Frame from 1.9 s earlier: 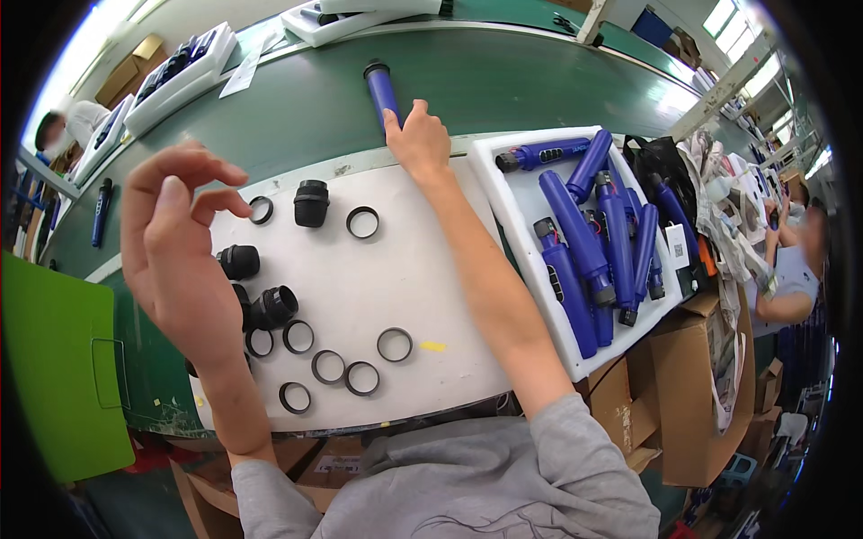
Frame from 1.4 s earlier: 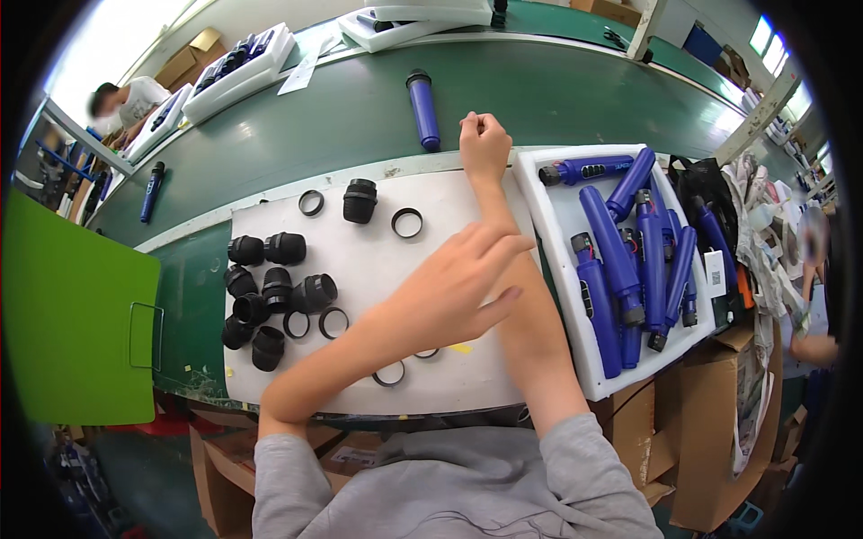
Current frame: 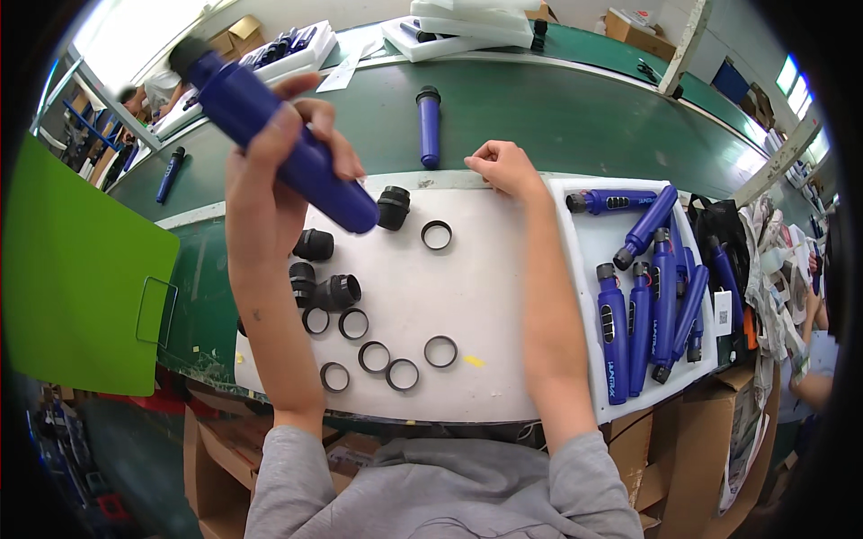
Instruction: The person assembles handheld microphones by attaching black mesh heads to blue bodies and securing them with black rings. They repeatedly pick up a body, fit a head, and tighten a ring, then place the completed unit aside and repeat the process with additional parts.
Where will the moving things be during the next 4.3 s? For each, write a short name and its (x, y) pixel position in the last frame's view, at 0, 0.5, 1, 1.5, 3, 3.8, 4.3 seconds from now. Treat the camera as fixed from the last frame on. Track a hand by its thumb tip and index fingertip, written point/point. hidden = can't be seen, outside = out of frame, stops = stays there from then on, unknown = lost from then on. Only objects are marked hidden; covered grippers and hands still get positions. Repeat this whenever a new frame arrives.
blue microphone body: (276, 136) (313, 157) (359, 173) (336, 146) (365, 165) (370, 189) (376, 187)
black plastic ring: (436, 234) (440, 182) (446, 104) (319, 96) (392, 123) (385, 144) (393, 145)
black mesh microphone head: (391, 208) (391, 208) (391, 208) (391, 208) (412, 96) (396, 117) (400, 123)
left hand: (270, 108)/(308, 77) (357, 136)/(338, 142) (409, 173)/(391, 162) (310, 102)/(378, 87) (427, 140)/(407, 137) (441, 150)/(407, 145) (445, 155)/(405, 148)
right hand: (466, 159)/(476, 166) (422, 248)/(430, 239) (455, 73)/(426, 98) (389, 175)/(393, 144) (430, 71)/(441, 64) (401, 80)/(429, 82) (396, 87)/(435, 86)

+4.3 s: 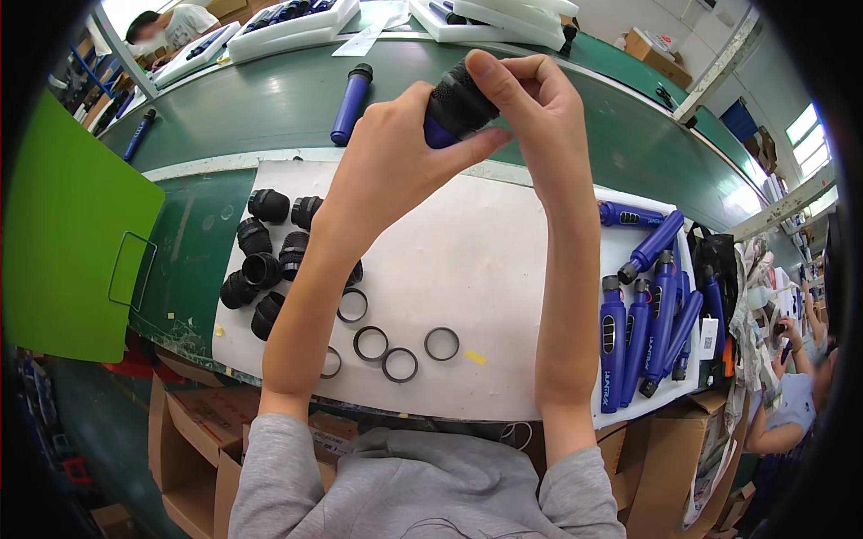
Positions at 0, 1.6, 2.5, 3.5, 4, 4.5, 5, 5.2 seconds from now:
blue microphone body: (411, 162) (416, 163) (420, 168) (430, 196) (435, 189) (479, 211) (460, 183) (473, 203)
black plastic ring: (448, 120) (451, 121) (454, 127) (476, 146) (474, 145) hidden hidden hidden
black mesh microphone head: (465, 98) (478, 94) (475, 103) (512, 125) (497, 125) (567, 133) (531, 107) (556, 128)
left hand: (491, 142)/(445, 126) (495, 140)/(448, 132) (487, 138)/(437, 127) (520, 175)/(485, 179) (507, 165)/(471, 153) (523, 201)/(523, 221) (509, 176)/(486, 163) (524, 208)/(507, 200)
right hand: (470, 60)/(492, 70) (499, 80)/(494, 62) (482, 82)/(493, 83) (540, 132)/(513, 76) (502, 115)/(501, 90) (581, 86)/(522, 30) (511, 64)/(518, 44) (554, 81)/(520, 30)

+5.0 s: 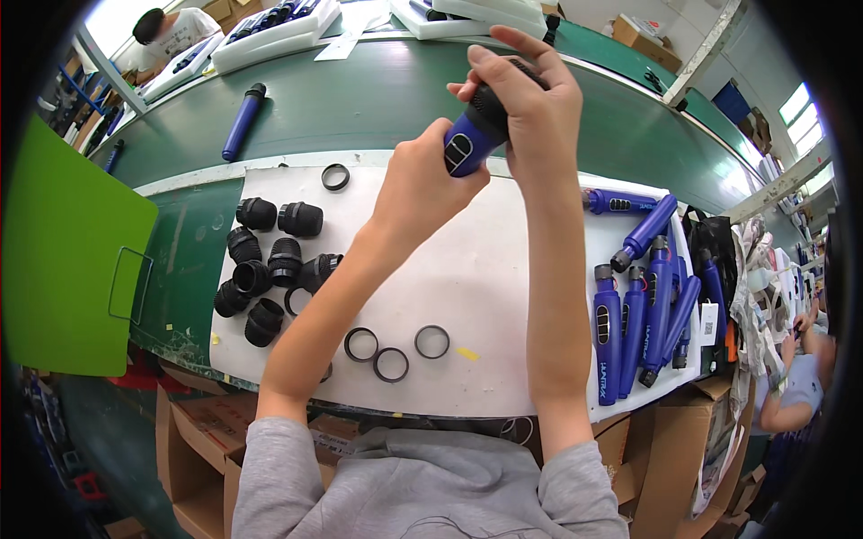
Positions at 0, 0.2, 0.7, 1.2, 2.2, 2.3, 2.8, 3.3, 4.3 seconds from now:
blue microphone body: (440, 179) (450, 200) (434, 181) (440, 170) (448, 217) (446, 204) (450, 205) (447, 191) (447, 192)
black mesh microphone head: (502, 97) (523, 117) (500, 113) (488, 101) (494, 128) (499, 123) (502, 122) (488, 121) (485, 113)
left hand: (490, 169)/(467, 157) (503, 201)/(487, 194) (490, 187)/(470, 179) (481, 166)/(460, 156) (497, 199)/(481, 205) (496, 191)/(478, 193) (505, 184)/(486, 189) (500, 184)/(479, 186) (489, 180)/(473, 184)
right hand: (481, 55)/(491, 35) (523, 68)/(486, 20) (489, 61)/(474, 26) (462, 62)/(470, 43) (484, 81)/(453, 49) (481, 76)/(461, 50) (494, 80)/(462, 46) (469, 80)/(458, 54) (460, 77)/(462, 54)

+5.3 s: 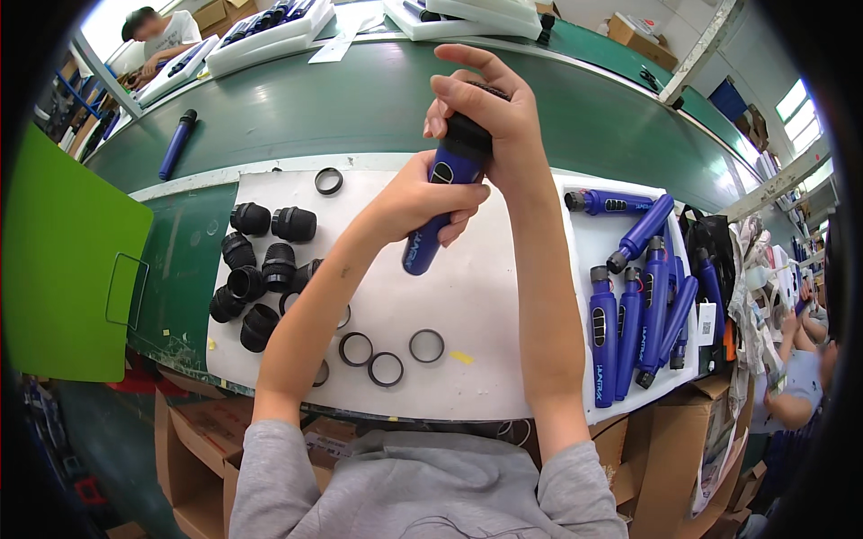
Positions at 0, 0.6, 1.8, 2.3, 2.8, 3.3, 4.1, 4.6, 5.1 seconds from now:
blue microphone body: (438, 199) (417, 151) (388, 102) stops
blue microphone body: (654, 299) (654, 299) hidden (637, 276) (292, 178) (281, 174) (228, 160) (320, 137) (440, 167)
black plastic ring: (426, 346) (426, 346) (426, 346) (426, 346) (426, 346) (384, 247) (313, 59) (324, 88) (450, 148)
black mesh microphone head: (475, 121) (398, 58) (400, 68) stops
black mesh microphone head: (306, 276) (306, 276) (306, 276) (306, 276) (306, 276) (306, 276) (306, 276) (403, 196) (481, 84)
left hand: (484, 192)/(468, 190) (412, 105)/(429, 116) (435, 131)/(439, 114) (525, 222)/(511, 172) (384, 84)/(372, 91) (382, 98)/(362, 93) (221, 51)/(302, 45) (362, 59)/(369, 71) (490, 155)/(460, 151)
right hand: (447, 82)/(445, 59) (452, 65)/(452, 88) (560, 180)/(586, 169) (644, 226)/(652, 226) (428, 355)/(427, 304) outside (314, 236)/(323, 220) (394, 211)/(409, 201) (495, 83)/(491, 52)

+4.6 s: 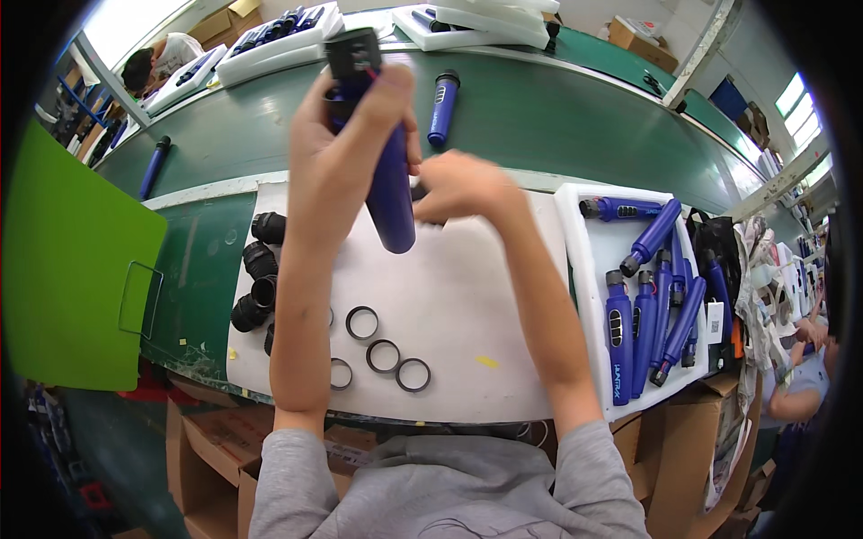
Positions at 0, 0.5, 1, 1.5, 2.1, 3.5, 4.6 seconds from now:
blue microphone body: (376, 148) (471, 178) (472, 185) (472, 192) (471, 191) (464, 188) hidden
black plastic ring: (353, 97) (471, 158) (474, 160) hidden hidden hidden hidden
black mesh microphone head: (431, 205) (512, 99) (490, 135) (482, 135) (480, 133) (476, 134) (481, 139)
left hand: (412, 73)/(410, 83) (516, 166)/(487, 161) (516, 171)/(499, 154) (513, 165)/(488, 149) (509, 160)/(481, 148) (505, 160)/(480, 142) (504, 165)/(477, 151)
right hand: (421, 220)/(434, 210) (524, 98)/(517, 66) (493, 146)/(488, 96) (479, 145)/(489, 96) (467, 149)/(481, 109) (480, 139)/(487, 100) (477, 156)/(479, 108)

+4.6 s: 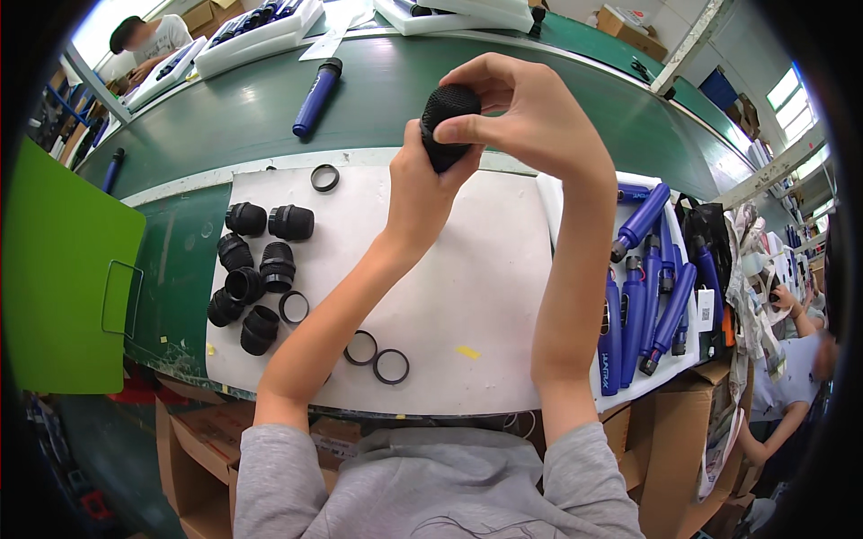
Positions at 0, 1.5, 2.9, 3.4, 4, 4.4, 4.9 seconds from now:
blue microphone body: hidden (440, 195) (426, 179) (429, 195) (430, 207) (423, 185) (451, 216)
black mesh microphone head: (450, 119) (494, 92) (468, 92) (481, 95) (476, 97) (457, 93) (489, 102)
left hand: (477, 146)/(449, 133) (483, 198)/(464, 203) (472, 171)/(454, 163) (485, 179)/(466, 188) (478, 187)/(454, 203) (475, 164)/(451, 178) (496, 203)/(482, 211)
right hand: (446, 136)/(449, 87) (481, 50)/(419, 13) (443, 48)/(422, 23) (453, 72)/(404, 26) (468, 60)/(397, 26) (432, 55)/(421, 43) (489, 64)/(410, 38)

